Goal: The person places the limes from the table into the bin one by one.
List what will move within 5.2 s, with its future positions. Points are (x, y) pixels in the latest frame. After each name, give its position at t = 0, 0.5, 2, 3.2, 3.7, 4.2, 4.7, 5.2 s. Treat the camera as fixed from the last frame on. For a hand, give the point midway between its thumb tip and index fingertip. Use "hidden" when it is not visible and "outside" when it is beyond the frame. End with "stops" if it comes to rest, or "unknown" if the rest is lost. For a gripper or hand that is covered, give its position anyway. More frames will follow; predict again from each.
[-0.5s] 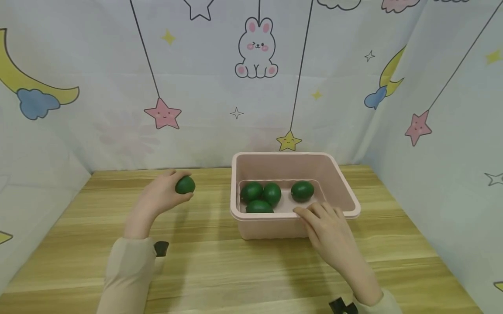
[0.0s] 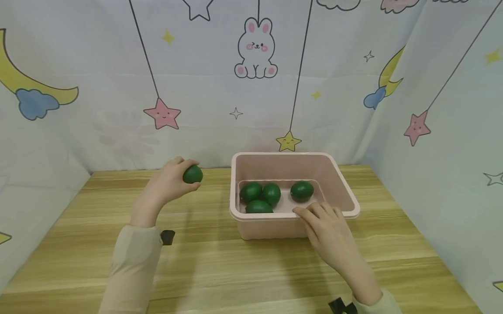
green lime: (193, 175) (200, 164) (249, 154) (290, 167) (303, 177) (313, 190) (314, 193) (310, 193)
left hand: (196, 174) (204, 164) (251, 156) (292, 170) (301, 180) (311, 192) (312, 195) (307, 194)

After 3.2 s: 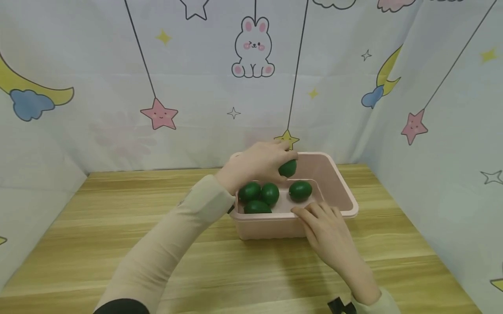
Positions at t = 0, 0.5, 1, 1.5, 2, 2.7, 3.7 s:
green lime: (288, 167) (301, 177) (311, 190) (312, 193) (308, 193) (286, 202) (286, 202)
left hand: (290, 170) (299, 180) (309, 191) (310, 194) (305, 193) (300, 189) (291, 184)

